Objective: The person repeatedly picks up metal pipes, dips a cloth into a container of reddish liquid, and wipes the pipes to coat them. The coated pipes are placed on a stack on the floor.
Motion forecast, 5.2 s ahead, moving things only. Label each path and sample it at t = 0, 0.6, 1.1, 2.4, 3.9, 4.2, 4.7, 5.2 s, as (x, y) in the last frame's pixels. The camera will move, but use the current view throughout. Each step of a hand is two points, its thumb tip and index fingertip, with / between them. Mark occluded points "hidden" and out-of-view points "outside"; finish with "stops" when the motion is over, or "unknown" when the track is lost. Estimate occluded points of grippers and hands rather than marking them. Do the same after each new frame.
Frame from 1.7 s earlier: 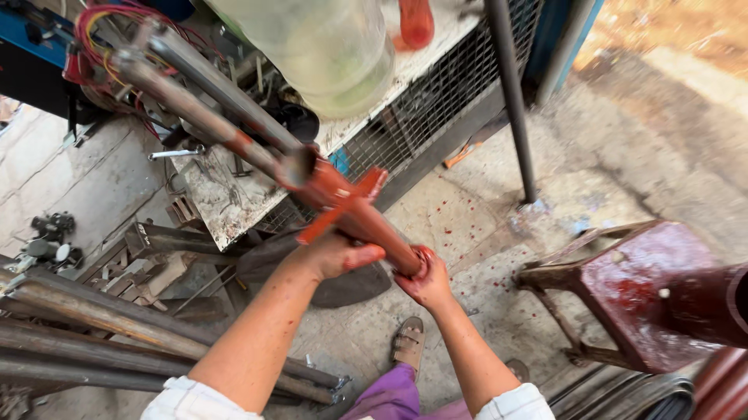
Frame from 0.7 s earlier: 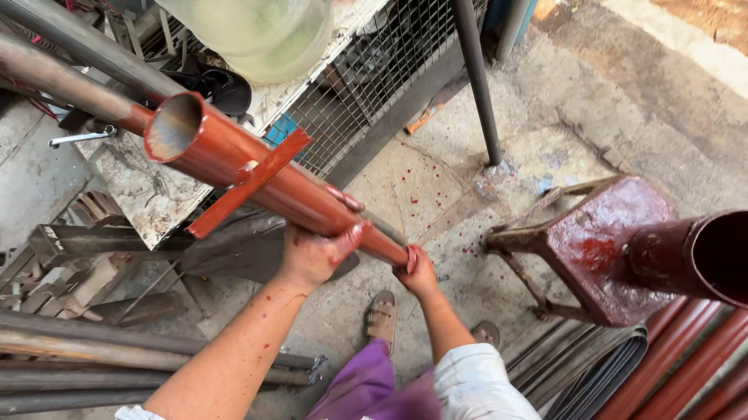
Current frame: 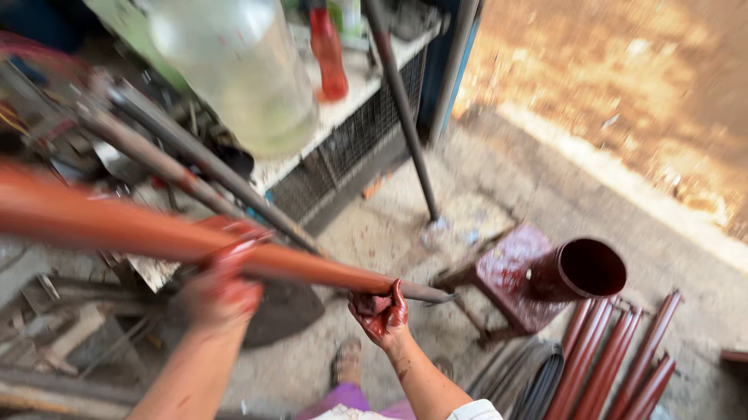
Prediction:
metal pipe with flat end brackets: (257, 257) (393, 223) (541, 221) (436, 289) (349, 261) (409, 253) (416, 260) (371, 261)
red-stained cloth: (374, 303) (398, 226) (528, 243) (445, 277) (398, 298) (404, 264) (420, 276) (413, 297)
left hand: (242, 251)/(230, 228) (265, 339)/(270, 335) (277, 268)/(279, 253) (407, 261)/(403, 218) (305, 220)/(308, 215) (409, 239)/(408, 233) (409, 241)/(408, 193) (369, 185)/(345, 123)
right hand: (399, 281)/(369, 282) (401, 212)/(392, 208) (497, 233)/(520, 226) (422, 277)/(433, 255) (384, 305)/(392, 295) (382, 264)/(402, 244) (420, 266)/(420, 258) (396, 297)/(413, 281)

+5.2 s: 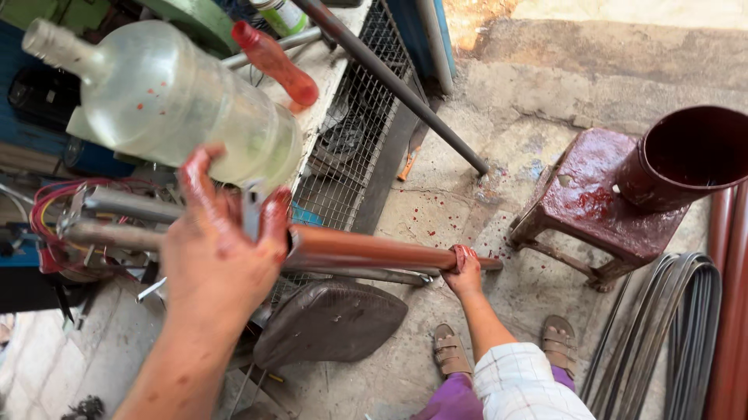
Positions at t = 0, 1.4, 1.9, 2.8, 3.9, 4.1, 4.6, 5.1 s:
metal pipe with flat end brackets: (374, 251) (428, 211) (459, 223) (490, 259) (457, 230) (456, 242) (485, 237) (522, 203)
red-stained cloth: (458, 259) (472, 232) (507, 138) (646, 102) (469, 230) (475, 245) (489, 211) (587, 217)
left hand: (278, 195)/(210, 139) (383, 157)/(350, 96) (464, 133)/(449, 28) (504, 279)/(500, 221) (460, 226)/(414, 180) (458, 225)/(410, 176) (480, 285)/(458, 215) (517, 263)/(487, 197)
right hand: (440, 265)/(452, 243) (460, 249)/(470, 228) (493, 164)/(480, 111) (682, 57)/(640, 71) (518, 233)/(455, 187) (500, 231)/(460, 208) (522, 180)/(483, 188) (602, 217)/(576, 184)

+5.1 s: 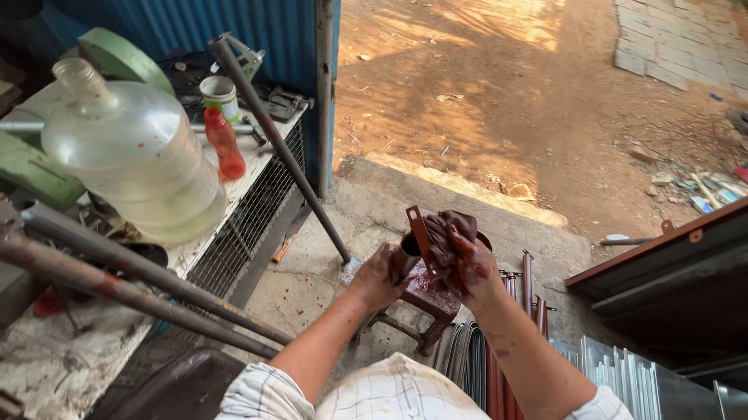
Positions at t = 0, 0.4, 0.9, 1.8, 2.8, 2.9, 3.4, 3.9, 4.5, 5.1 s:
metal pipe with flat end brackets: (399, 264) (427, 269) (437, 322) (519, 336) (469, 310) stops
red-stained cloth: (449, 237) (492, 290) (567, 387) outside outside outside (416, 354) (277, 343) (293, 329) (359, 318)
left hand: (410, 281)/(390, 244) (439, 284)/(427, 252) (475, 339)/(480, 306) (621, 335)/(600, 309) (401, 332)/(388, 320) (374, 331)/(363, 320) (353, 361)/(363, 347) (277, 353)/(284, 342) (302, 343)/(300, 326) (361, 311)/(360, 301)
right hand: (455, 234)/(443, 224) (519, 274)/(496, 262) (616, 389)/(590, 357) outside outside outside (440, 350)/(419, 326) (321, 331)/(319, 306) (318, 327)/(312, 323) (370, 310)/(356, 311)

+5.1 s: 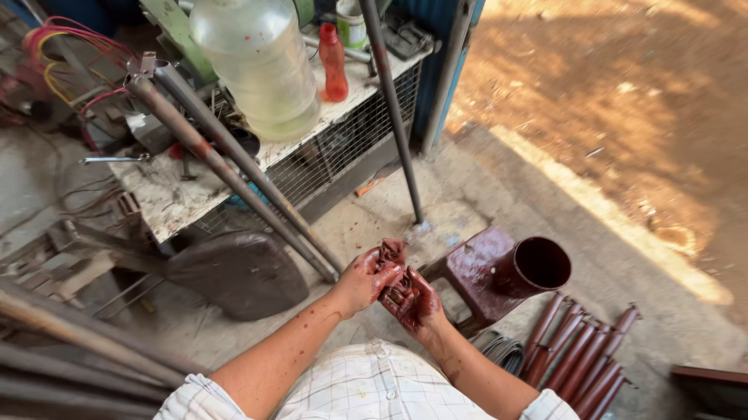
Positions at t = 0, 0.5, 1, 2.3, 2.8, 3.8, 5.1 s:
red-stained cloth: (395, 274) (424, 263) (420, 278) (415, 267) (417, 277) (336, 246) (419, 279)
metal pipe with thin cross pin: (82, 333) (82, 333) (82, 333) (82, 333) (82, 333) (68, 316) (23, 378)
left hand: (395, 268)/(401, 259) (370, 273)/(367, 266) (423, 273)/(422, 262) (429, 271)/(422, 258) (409, 320)/(414, 282) (129, 298)/(112, 314) (47, 362)/(17, 356)
right hand: (411, 274)/(399, 268) (469, 257)/(463, 236) (474, 239)/(445, 231) (461, 277)/(423, 285) (438, 262)/(408, 255) (329, 234)/(317, 223) (435, 275)/(433, 285)

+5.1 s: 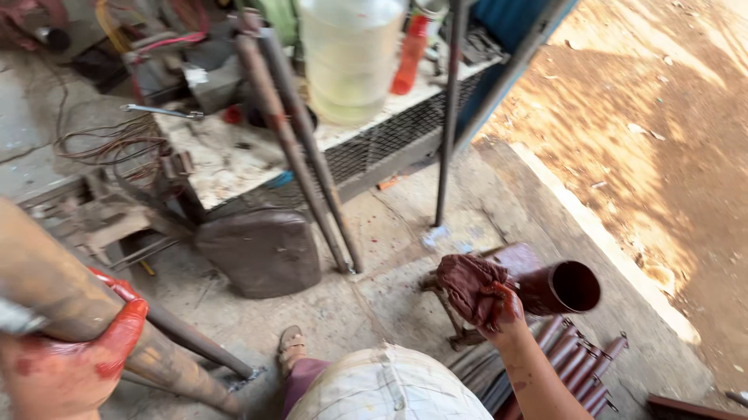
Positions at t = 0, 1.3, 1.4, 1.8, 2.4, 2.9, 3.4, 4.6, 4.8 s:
red-stained cloth: (470, 286) (516, 215) (509, 223) (497, 250) (509, 257) (531, 272) (525, 261) (553, 227) (551, 248)
metal pipe with thin cross pin: (123, 336) (544, 223) (536, 228) (542, 226) (536, 243) (548, 259) (561, 239) (531, 214) (520, 224)
left hand: (143, 322)/(117, 312) (480, 261)/(496, 233) (480, 268)/(495, 247) (467, 258)/(480, 253) (457, 241)/(473, 241) (467, 250)/(484, 266) (466, 262)/(498, 270) (487, 289)/(492, 269) (484, 297)/(499, 282)
right hand: (487, 284)/(485, 293) (491, 244)/(512, 218) (507, 239)/(491, 225) (478, 233)/(529, 230) (478, 236)/(509, 228) (495, 257)/(531, 248) (477, 255)/(528, 262) (516, 235)/(534, 219) (521, 262)/(534, 253)

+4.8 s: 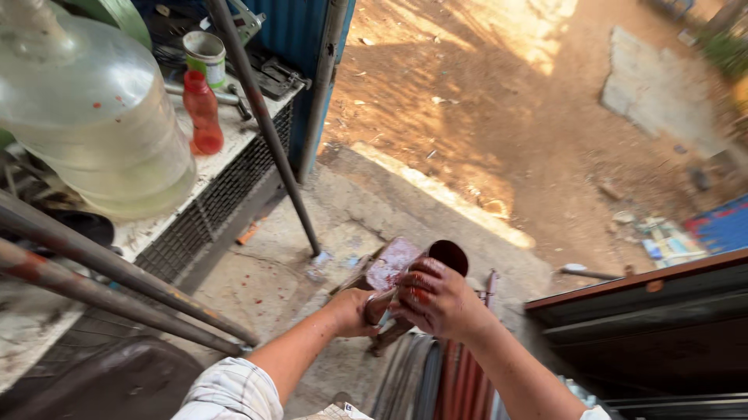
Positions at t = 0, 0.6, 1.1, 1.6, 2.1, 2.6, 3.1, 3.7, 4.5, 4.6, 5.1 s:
red-stained cloth: (417, 286) (468, 263) (456, 321) (479, 310) (518, 283) (500, 292) (414, 307) (461, 323) (445, 334) (438, 330) (424, 336)
metal pipe with thin cross pin: (379, 308) (397, 320) (394, 326) (399, 327) (402, 327) (384, 332) (390, 300) (393, 299) (374, 280) (373, 280) (377, 271)
left hand: (378, 333)/(386, 310) (394, 341)/(398, 316) (397, 347)/(404, 324) (403, 347)/(408, 321) (401, 350)/(404, 325) (383, 351)/(388, 330) (405, 311)/(392, 287) (408, 313)/(391, 284) (387, 299)/(372, 271) (382, 299)/(371, 269) (387, 294)/(369, 259)
right hand: (397, 312)/(404, 299) (472, 285)/(466, 260) (453, 355)/(470, 359) (469, 310)/(452, 314) (530, 264)/(512, 261) (481, 284)/(473, 285) (412, 325)/(403, 301) (480, 314)/(470, 302) (454, 338)/(449, 309) (455, 341)/(449, 308) (435, 335)/(433, 309)

